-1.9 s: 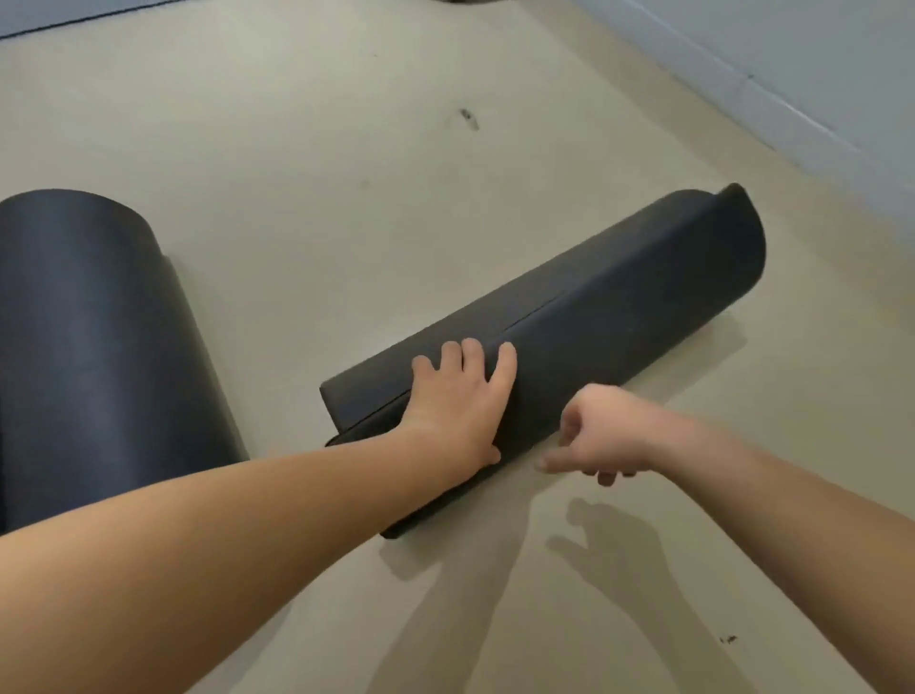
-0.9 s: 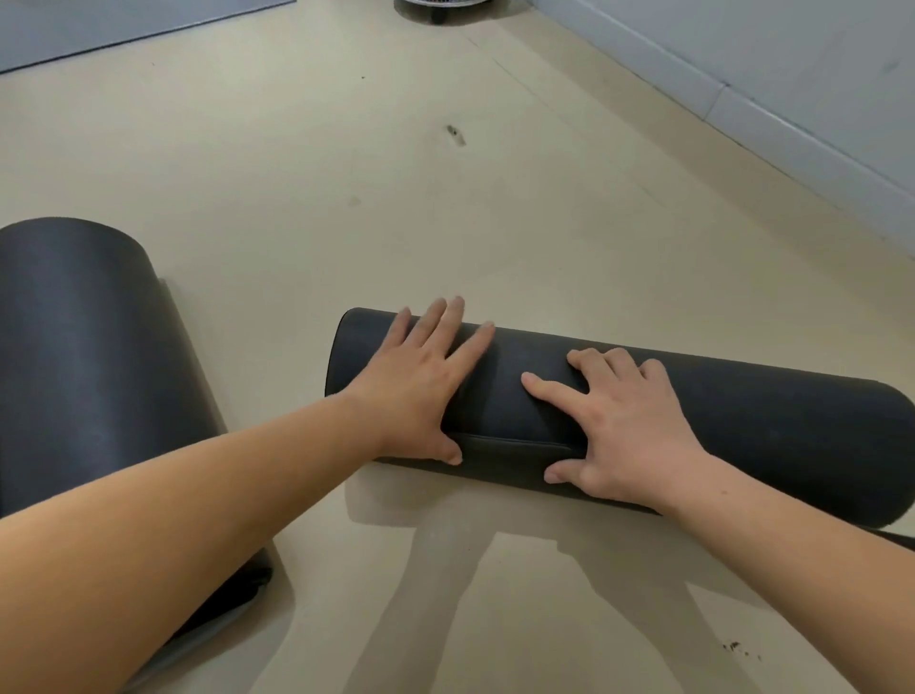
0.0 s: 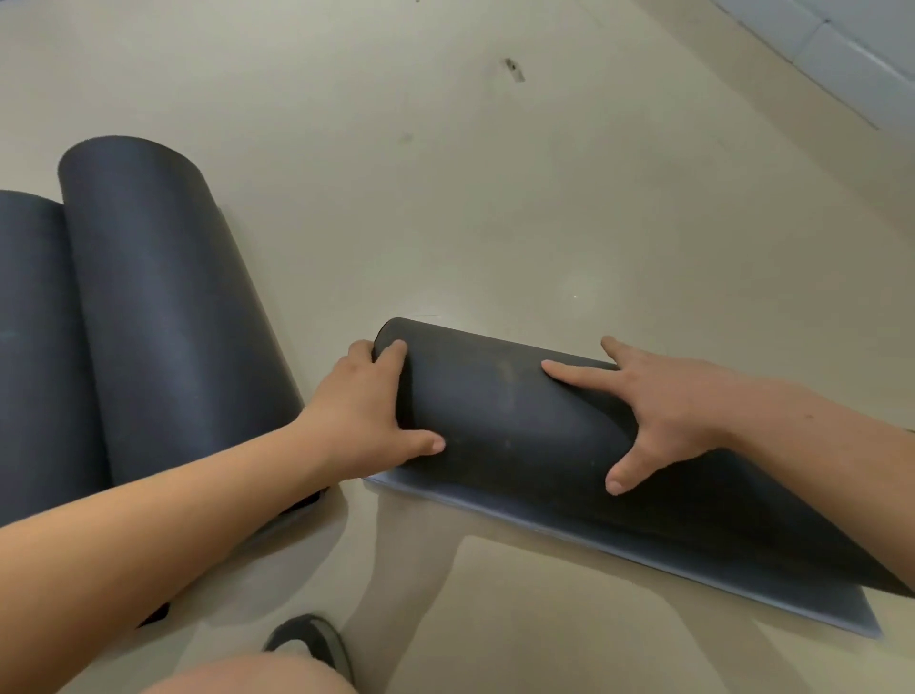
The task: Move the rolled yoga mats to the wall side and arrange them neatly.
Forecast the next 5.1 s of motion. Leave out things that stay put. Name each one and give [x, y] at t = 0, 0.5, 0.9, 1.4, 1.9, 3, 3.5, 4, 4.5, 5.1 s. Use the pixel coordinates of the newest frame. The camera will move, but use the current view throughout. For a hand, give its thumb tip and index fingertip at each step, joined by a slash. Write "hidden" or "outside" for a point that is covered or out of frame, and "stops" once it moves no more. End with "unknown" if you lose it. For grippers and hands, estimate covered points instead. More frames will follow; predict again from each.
rolled black yoga mat: [636, 465] [762, 472] outside outside outside outside outside outside outside hidden
left hand: [445, 439]/[403, 346] [553, 399]/[538, 316] [779, 399]/[785, 330] outside outside outside outside outside [806, 399]/[829, 309] [356, 349]/[337, 287]
right hand: [604, 492]/[545, 358] [709, 496]/[692, 346] outside outside outside outside outside outside [887, 360]/[885, 360] [377, 333]/[392, 320]

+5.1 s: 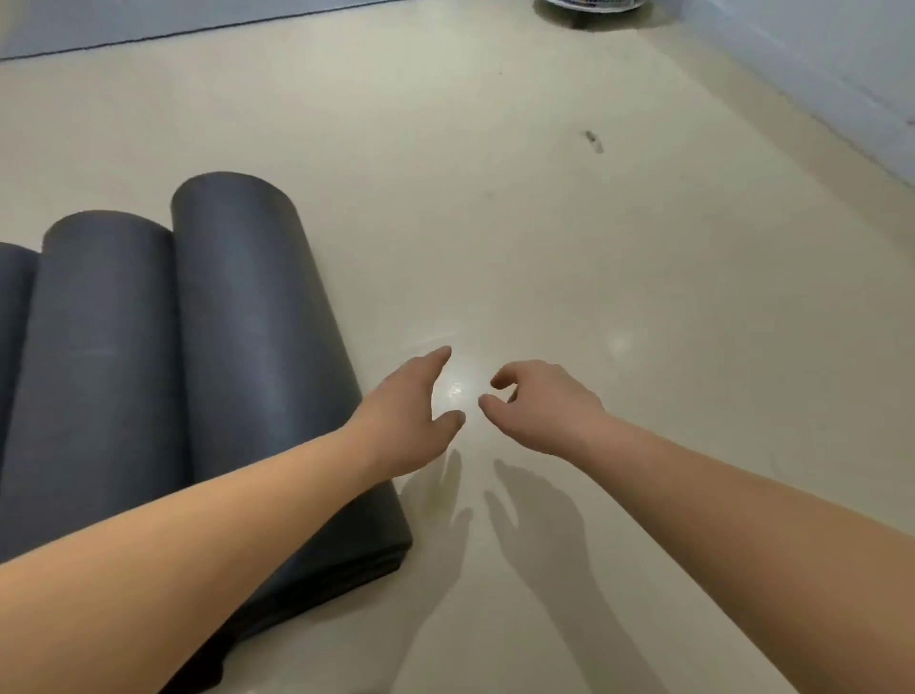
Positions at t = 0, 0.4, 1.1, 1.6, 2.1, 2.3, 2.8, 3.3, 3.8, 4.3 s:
rolled black yoga mat: [272, 358] [265, 376] [385, 328] [574, 360] [647, 422] [645, 423] [657, 478] [665, 484] [636, 491] [682, 500]
left hand: [461, 408]/[443, 340] [291, 402]/[191, 388] [417, 368]/[340, 350] [545, 454]/[554, 339] [487, 482]/[511, 479] [475, 486]/[517, 369] [473, 451]/[392, 331] [455, 490]/[399, 393] [444, 420]/[409, 372] [465, 472]/[431, 358]
right hand: [484, 393]/[492, 379] [350, 441]/[363, 402] [428, 416]/[463, 335] [543, 508]/[564, 464] [590, 464]/[547, 330] [590, 476]/[551, 332] [574, 521]/[545, 389] [560, 536]/[541, 434] [528, 527]/[516, 379] [568, 533]/[539, 377]

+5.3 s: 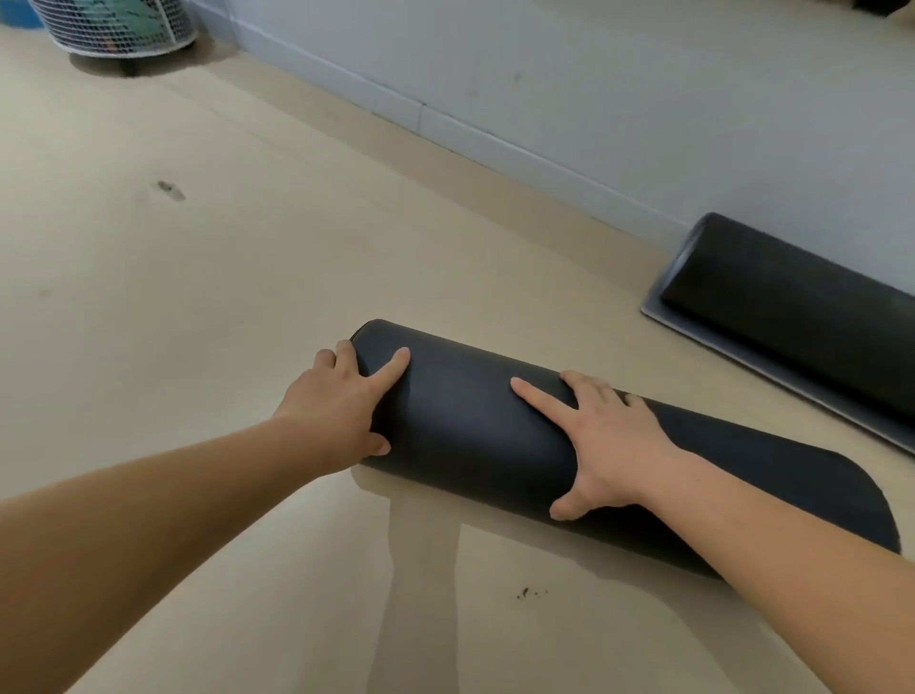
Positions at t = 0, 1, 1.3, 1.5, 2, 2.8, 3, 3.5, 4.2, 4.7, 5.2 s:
rolled black yoga mat: [608, 451] [880, 432] [891, 435] [733, 382] stops
rolled black yoga mat: outside outside outside outside outside outside outside outside outside [43, 531] [32, 540]
left hand: [397, 435]/[409, 337] [704, 387]/[715, 315] [699, 375]/[704, 309] [660, 387]/[661, 318] [338, 456]/[322, 375] outside outside outside outside outside outside
right hand: [546, 510]/[517, 368] [848, 459]/[889, 351] [849, 465]/[905, 354] [790, 433]/[836, 353] [413, 420]/[418, 373] outside outside outside outside outside outside

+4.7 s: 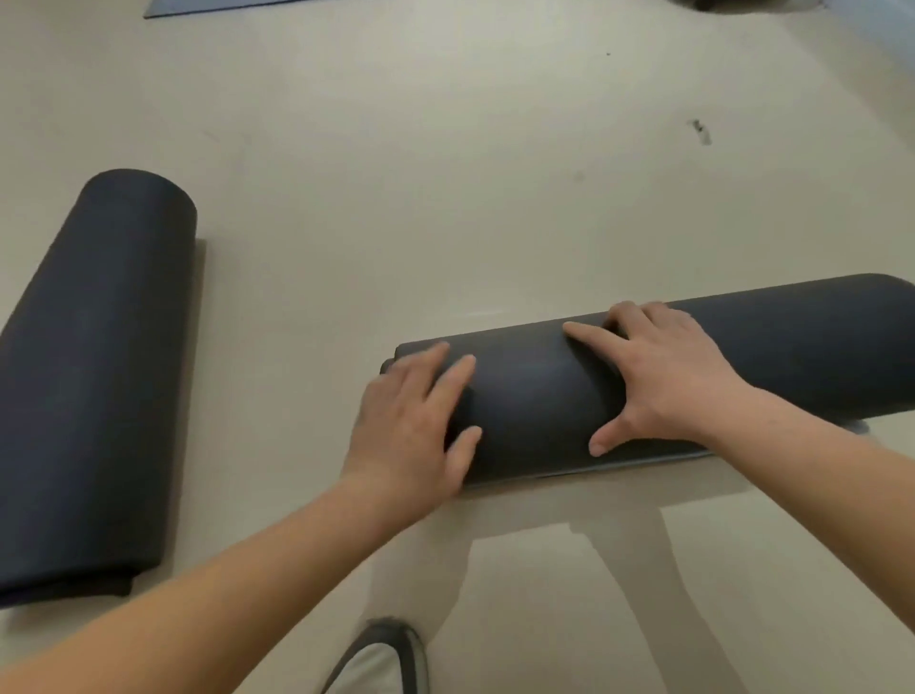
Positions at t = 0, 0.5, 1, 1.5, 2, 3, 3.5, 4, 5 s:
rolled black yoga mat: [650, 379] [643, 381] [691, 374] [715, 340] [683, 324] outside outside outside outside
left hand: [477, 428]/[458, 357] [457, 416]/[410, 348] [508, 459]/[478, 340] [532, 356]/[566, 267] [544, 393]/[572, 297] outside outside outside outside
right hand: [576, 452]/[565, 322] [562, 464]/[540, 317] [598, 458]/[574, 312] [641, 407]/[637, 266] [696, 417]/[672, 278] outside outside outside outside

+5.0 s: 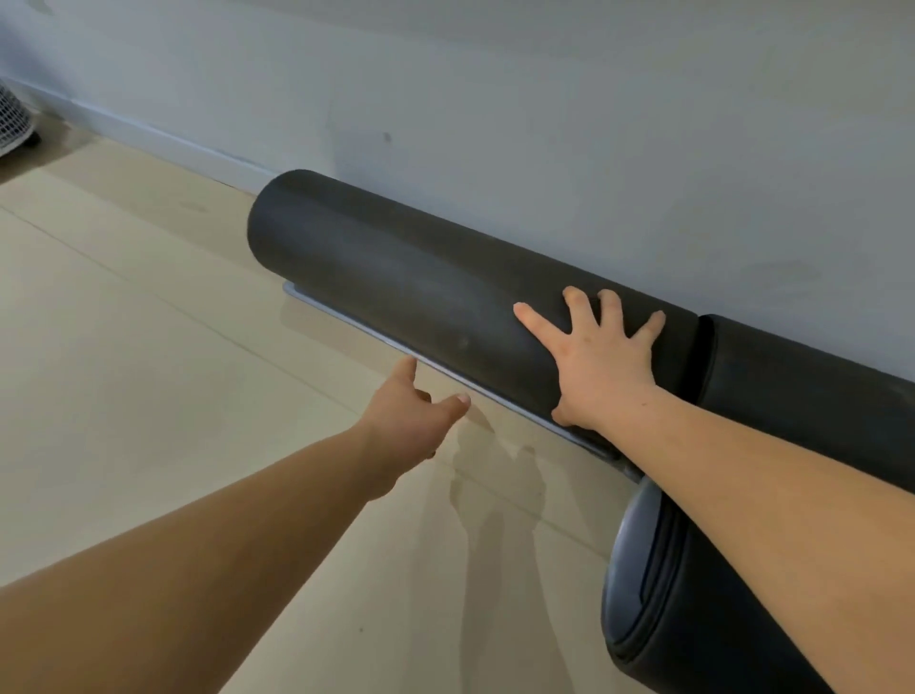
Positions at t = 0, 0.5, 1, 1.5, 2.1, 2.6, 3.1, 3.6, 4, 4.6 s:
rolled black yoga mat: [479, 308] outside stops
left hand: [471, 391]/[416, 350] [156, 629]/[134, 521] outside unknown
right hand: [555, 404]/[524, 291] [224, 556]/[235, 465] outside unknown

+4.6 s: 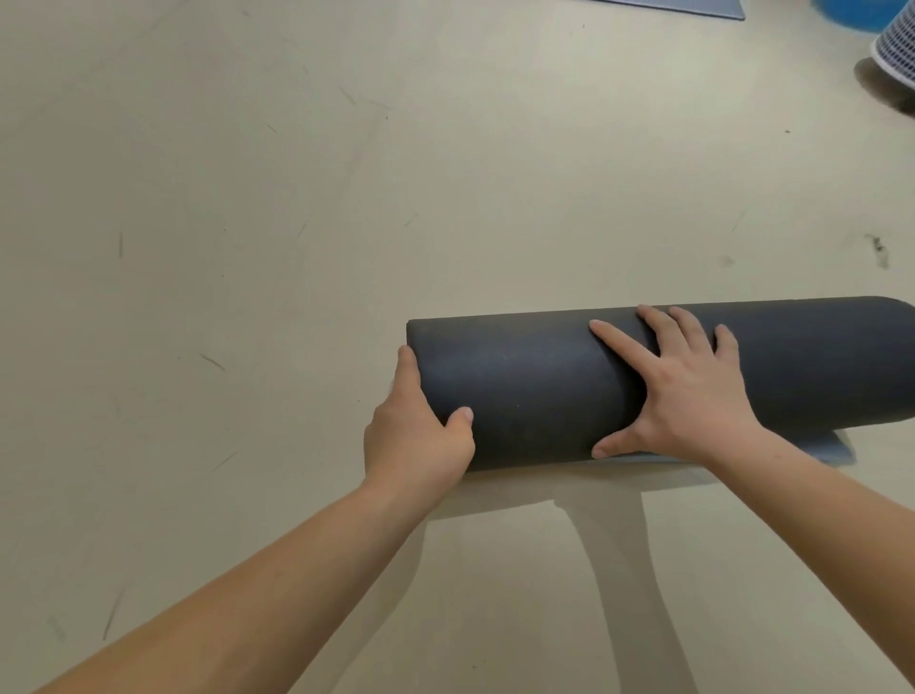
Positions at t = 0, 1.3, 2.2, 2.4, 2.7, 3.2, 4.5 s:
rolled black yoga mat with eyelets: [665, 379] [608, 403] [579, 395] [577, 397] [609, 406] [651, 453] outside
left hand: [460, 406]/[410, 341] [727, 598]/[735, 537] [718, 618]/[708, 525] [715, 618]/[698, 531] [733, 496]/[748, 451] [629, 482]/[608, 383] outside
right hand: [584, 452]/[594, 313] [873, 472]/[901, 453] [799, 501]/[867, 503] [786, 508]/[852, 511] [794, 505]/[858, 504] [677, 497]/[683, 359] outside

